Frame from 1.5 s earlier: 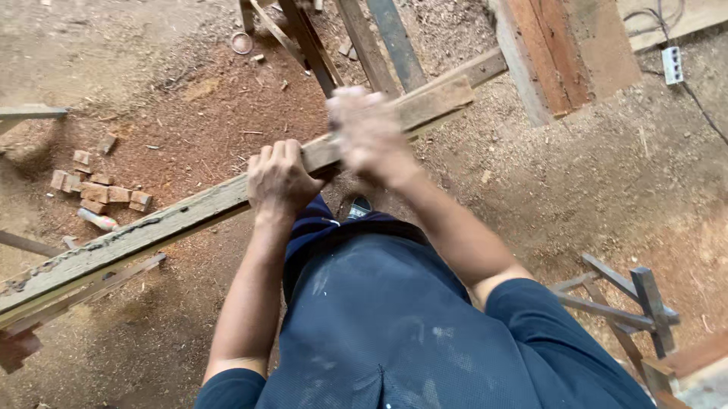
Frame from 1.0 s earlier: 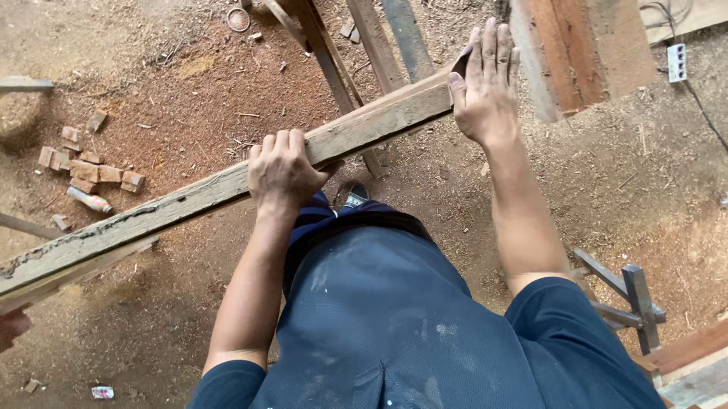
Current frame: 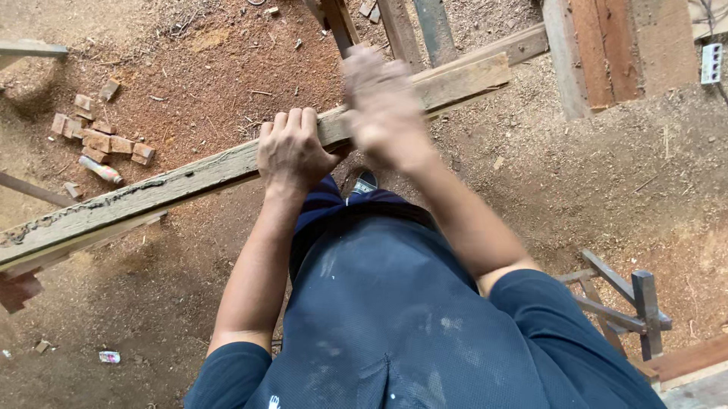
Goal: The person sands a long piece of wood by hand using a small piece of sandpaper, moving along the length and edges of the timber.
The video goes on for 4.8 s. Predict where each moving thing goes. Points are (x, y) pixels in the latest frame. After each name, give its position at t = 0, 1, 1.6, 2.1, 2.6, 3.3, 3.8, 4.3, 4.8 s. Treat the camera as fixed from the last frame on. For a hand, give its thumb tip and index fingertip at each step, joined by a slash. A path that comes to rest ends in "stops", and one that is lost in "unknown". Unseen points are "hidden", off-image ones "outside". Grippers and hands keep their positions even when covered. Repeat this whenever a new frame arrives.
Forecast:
small folded piece of sandpaper: (359, 77) (460, 41) (365, 83) (275, 133) (324, 100) (283, 124) (247, 152) (301, 124) (354, 90)
left hand: (340, 138)/(306, 125) (333, 153)/(302, 93) (278, 160)/(243, 120) (277, 156)/(237, 153) (283, 167)/(230, 158) (269, 164)/(227, 159) (249, 158)/(222, 157) (257, 165)/(220, 154) (273, 175)/(219, 163)
right hand: (352, 112)/(361, 61) (442, 66)/(447, 47) (350, 106)/(357, 57) (289, 145)/(279, 118) (325, 123)/(328, 103) (287, 137)/(288, 99) (249, 167)/(242, 150) (300, 141)/(288, 115) (330, 112)/(336, 87)

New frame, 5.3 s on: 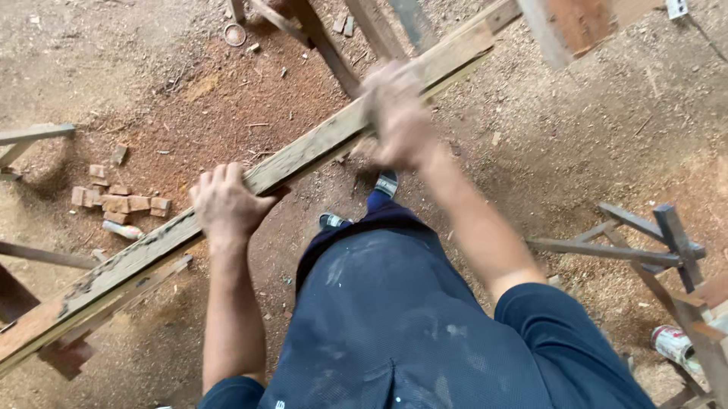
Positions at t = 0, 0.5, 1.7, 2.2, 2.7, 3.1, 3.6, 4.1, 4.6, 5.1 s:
small folded piece of sandpaper: (378, 97) (414, 76) (404, 95) (377, 110) (382, 107) (401, 91) (358, 129) (385, 118) (502, 56) (459, 61)
left hand: (290, 189)/(239, 170) (318, 160)/(279, 128) (318, 145)/(284, 139) (309, 141)/(286, 137) (303, 141)/(283, 139) (316, 151)/(282, 136) (302, 147)/(281, 139) (294, 147)/(281, 141) (307, 151)/(279, 145) (310, 159)/(275, 144)
right hand: (360, 146)/(373, 85) (409, 78)/(409, 76) (403, 78)/(412, 84) (382, 96)/(392, 93) (380, 95)/(383, 92) (404, 80)/(398, 89) (364, 114)/(371, 113) (384, 107)/(387, 107) (497, 43)/(493, 48) (459, 56)/(467, 59)

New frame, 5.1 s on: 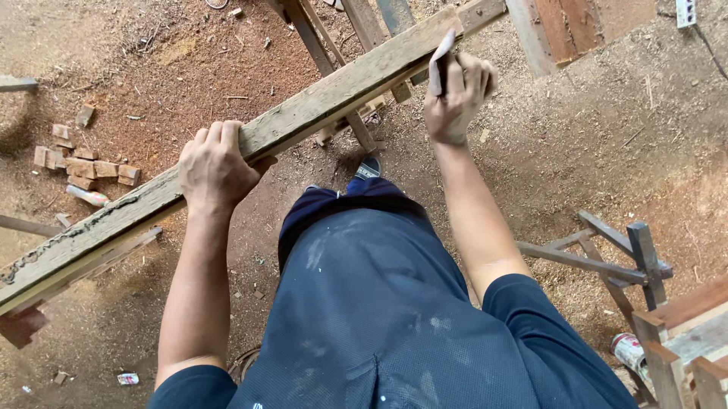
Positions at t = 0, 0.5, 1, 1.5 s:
small folded piece of sandpaper: (439, 61) (351, 107) (343, 128) (302, 143)
left hand: (275, 152)/(237, 135) (270, 142)/(237, 133) (257, 148)/(249, 140) (256, 145)/(248, 143)
right hand: (439, 56)/(448, 60) (357, 103)/(369, 105) (343, 128)/(366, 119) (309, 134)/(321, 131)

